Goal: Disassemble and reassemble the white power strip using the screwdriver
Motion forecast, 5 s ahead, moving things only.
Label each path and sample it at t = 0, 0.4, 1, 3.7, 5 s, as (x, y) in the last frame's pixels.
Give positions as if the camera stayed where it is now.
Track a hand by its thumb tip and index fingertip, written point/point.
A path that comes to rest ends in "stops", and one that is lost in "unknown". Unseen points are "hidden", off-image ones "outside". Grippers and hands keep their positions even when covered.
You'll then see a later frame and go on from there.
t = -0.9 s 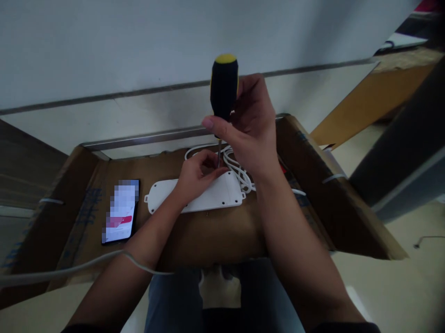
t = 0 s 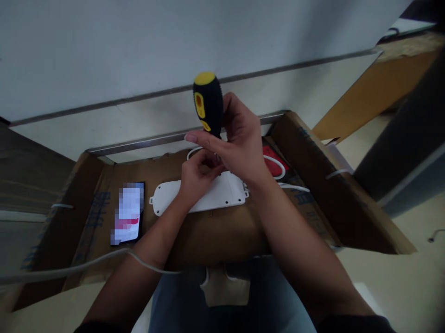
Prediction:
black and yellow screwdriver: (212, 126) (215, 117) (214, 122) (207, 153) (227, 132)
small metal screw: (211, 215) (211, 215) (211, 215) (211, 215) (194, 206)
left hand: (226, 164)/(215, 165) (225, 165)/(215, 165) (223, 165)/(216, 167) (180, 218)/(180, 186) (191, 211)/(185, 214)
right hand: (185, 136)/(210, 129) (199, 123)/(204, 105) (190, 126)/(218, 114) (207, 113)/(212, 78) (234, 103)/(234, 104)

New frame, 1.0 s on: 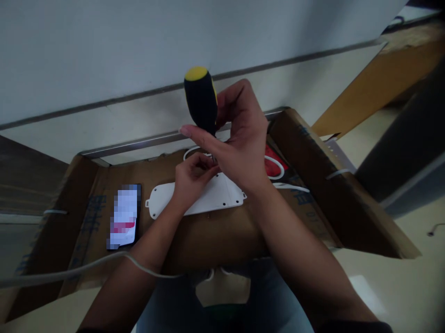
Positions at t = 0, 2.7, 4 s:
black and yellow screwdriver: (207, 124) (201, 157) (223, 132)
small metal screw: hidden (208, 217) (191, 208)
left hand: (220, 167)/(212, 168) (177, 221)/(177, 188) (188, 215)/(182, 218)
right hand: (181, 129)/(211, 115) (197, 116)/(202, 76) (229, 102)/(230, 102)

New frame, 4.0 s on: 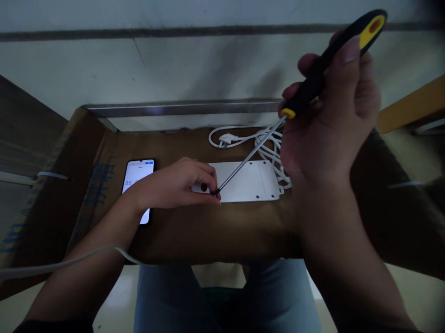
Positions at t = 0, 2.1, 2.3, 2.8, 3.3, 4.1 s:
black and yellow screwdriver: (295, 105) (314, 95) (310, 95) (296, 105) (279, 108) (194, 107)
small metal screw: (215, 194) (208, 155) (206, 153) (213, 167) (211, 168) (192, 172)
left hand: (223, 203)/(212, 205) (214, 161)/(208, 164) (212, 157)/(207, 161) (214, 180)/(212, 161) (214, 185)/(214, 166) (233, 162)/(209, 146)
right hand: (347, 52)/(323, 61) (372, 45)/(382, 53) (376, 45)/(386, 59) (355, 38)/(384, 52) (306, 48)/(386, 9) unknown

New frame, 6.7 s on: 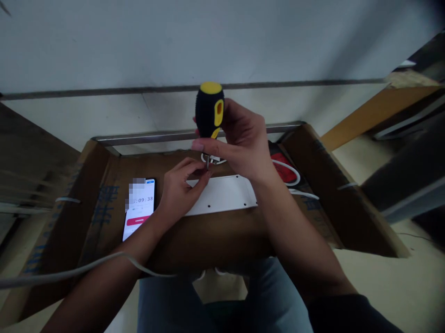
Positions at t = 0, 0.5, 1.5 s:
black and yellow screwdriver: (209, 132) (208, 137) (218, 140)
left hand: (212, 173)/(210, 171) (211, 172)/(205, 173) (221, 185)/(215, 175)
right hand: (194, 144)/(203, 128) (203, 148)/(181, 134) (190, 145)/(208, 114)

